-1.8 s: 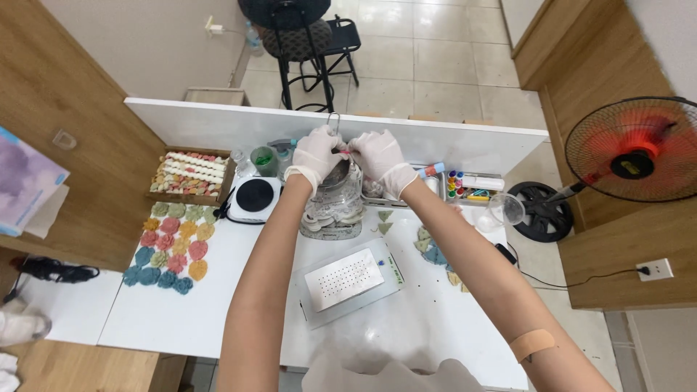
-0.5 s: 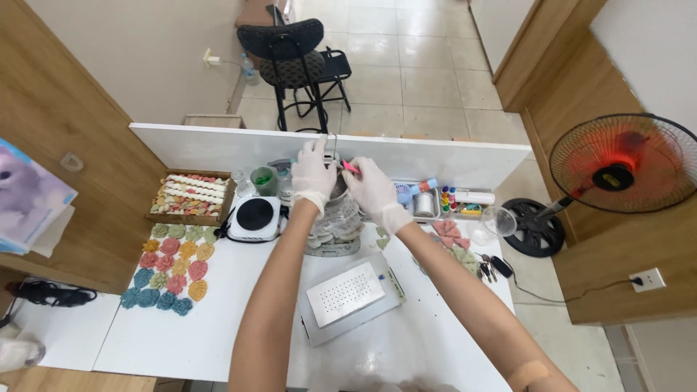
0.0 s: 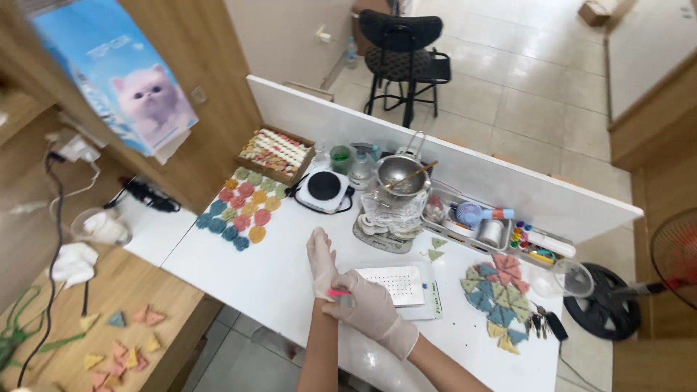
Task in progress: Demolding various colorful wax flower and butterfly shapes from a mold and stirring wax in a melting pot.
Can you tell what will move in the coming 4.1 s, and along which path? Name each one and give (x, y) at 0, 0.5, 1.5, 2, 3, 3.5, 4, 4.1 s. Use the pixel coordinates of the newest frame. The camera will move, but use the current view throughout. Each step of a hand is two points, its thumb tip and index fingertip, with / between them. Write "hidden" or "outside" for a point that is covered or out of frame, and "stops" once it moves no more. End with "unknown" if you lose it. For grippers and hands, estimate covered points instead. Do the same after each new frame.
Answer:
small pink-tipped scraping tool: (339, 293) (344, 379) (420, 284) (416, 269) (359, 293) (350, 287) stops
left hand: (318, 233)/(318, 231) (297, 300)/(302, 292) (342, 312)/(318, 279) (337, 314)/(319, 280) (339, 313)/(322, 281) (345, 314)/(331, 280) stops
right hand: (326, 312)/(337, 288) (341, 379)/(338, 370) (425, 286)/(428, 289) (411, 272)/(414, 271) (359, 296)/(363, 298) (350, 288)/(354, 290) stops

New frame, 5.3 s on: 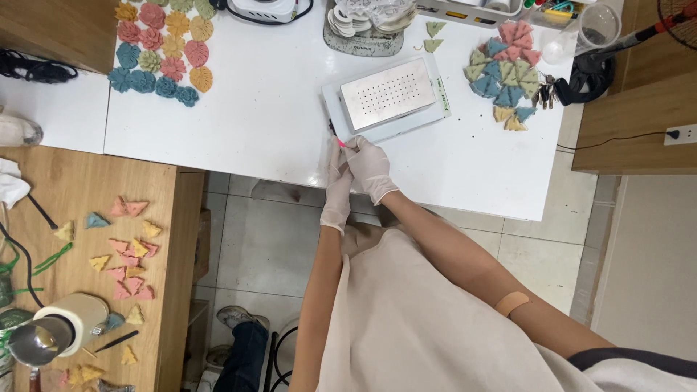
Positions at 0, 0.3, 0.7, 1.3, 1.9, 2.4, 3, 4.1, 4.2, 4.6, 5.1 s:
small pink-tipped scraping tool: (342, 145) (339, 144) (353, 28) outside outside outside (365, 136) (362, 138) (355, 138) (386, 132) (393, 157)
digital scale with perforated metal plate: (387, 98) (387, 98) (387, 98) (387, 98) (387, 98) (387, 98) (387, 98) (388, 103) (387, 105) (387, 101) (395, 116)
left hand: (354, 166)/(337, 140) (346, 167)/(333, 140) (354, 38)/(350, 20) outside outside unknown
right hand: (344, 147)/(349, 147) (343, 148)/(346, 149) (363, 37)/(365, 40) outside outside outside (367, 145)/(372, 145) (363, 140)/(365, 140) (357, 140)/(360, 139) (386, 134)/(389, 132) (395, 158)/(396, 157)

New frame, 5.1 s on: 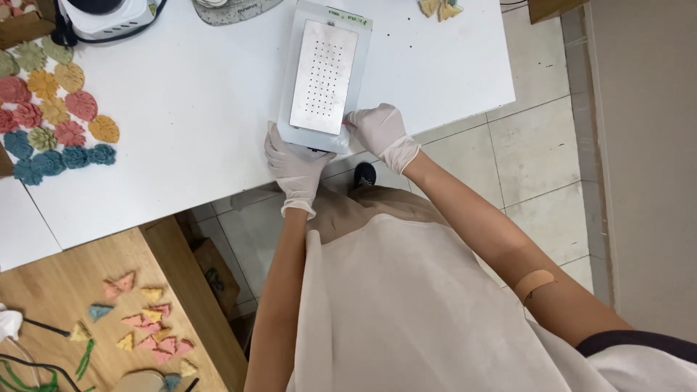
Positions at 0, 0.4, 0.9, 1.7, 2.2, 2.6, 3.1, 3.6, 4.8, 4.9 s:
small pink-tipped scraping tool: (346, 123) (366, 129) (379, 123) (368, 126) (370, 129) (363, 131) (363, 130) (371, 121) (332, 150) (338, 146)
digital scale with perforated metal plate: (325, 76) (334, 81) (344, 68) stops
left hand: (337, 151)/(272, 122) (365, 147)/(300, 143) (358, 155)/(304, 139) (347, 172)/(311, 131) (343, 170)/(311, 123) (342, 170)/(310, 123) (342, 170)/(308, 125) (340, 169)/(307, 127) (326, 158)/(324, 122) (311, 143)/(315, 120)
right hand: (349, 123)/(350, 120) (368, 132)/(370, 129) (381, 126)/(383, 125) (368, 130)/(371, 131) (371, 132)/(374, 133) (369, 133)/(370, 134) (365, 131)/(369, 133) (367, 127)/(370, 128) (335, 144)/(334, 144) (331, 141)/(330, 143)

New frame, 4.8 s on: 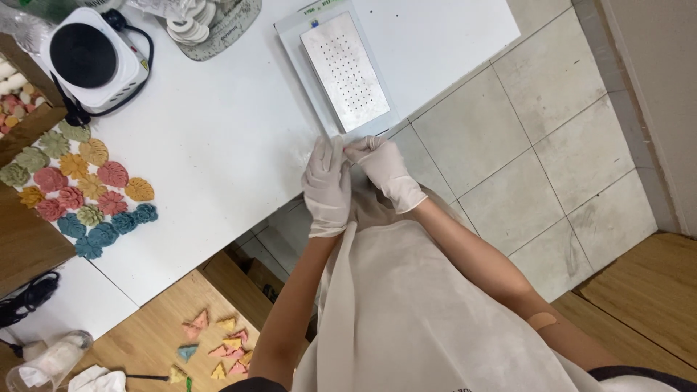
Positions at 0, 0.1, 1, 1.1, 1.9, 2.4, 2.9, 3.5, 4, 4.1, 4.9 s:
small pink-tipped scraping tool: (348, 156) (354, 152) (403, 119) (406, 121) (439, 37) outside (264, 28) (472, 45) (466, 8) (467, 6) hidden
digital scale with perforated metal plate: (341, 74) (341, 74) (341, 74) (341, 74) (341, 74) (309, 111) (310, 117) (412, 113) (410, 65) (412, 63) (423, 40)
left hand: (345, 167)/(334, 135) (327, 160)/(325, 139) outside outside (303, 198)/(316, 187) (301, 166)/(335, 153) (299, 170)/(319, 161) (352, 111)/(345, 124) (344, 59)/(346, 85) (343, 58)/(337, 89) (309, 176)/(312, 182)
right hand: (350, 150)/(350, 149) (345, 152)/(345, 153) (410, 123)/(412, 135) (412, 122)/(411, 135) (420, 42)/(425, 58) (255, 25)/(275, 6) (247, 44)/(287, 32) (460, 38)/(467, 57) outside/(458, 16) outside/(460, 15) outside

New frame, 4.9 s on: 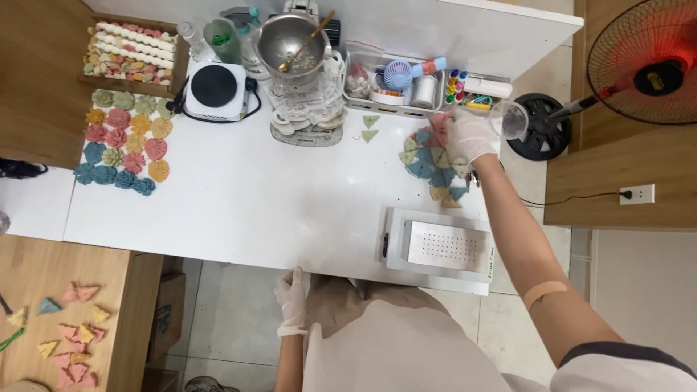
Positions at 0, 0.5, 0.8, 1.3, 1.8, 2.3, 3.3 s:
white paper tissue: hidden hidden hidden hidden (8, 80) (81, 116) (275, 223)
left hand: (299, 268)/(296, 274) (285, 293)/(279, 299) (297, 275)/(285, 281) (194, 238)/(188, 236) (38, 107)/(11, 110) (103, 126)/(122, 130) (260, 244)/(265, 229)
right hand: (449, 118)/(448, 118) (483, 88)/(485, 84) (473, 78)/(475, 74) (471, 100)/(469, 92) (521, 144)/(519, 133) (363, 198)/(370, 187) (284, 216)/(286, 208)

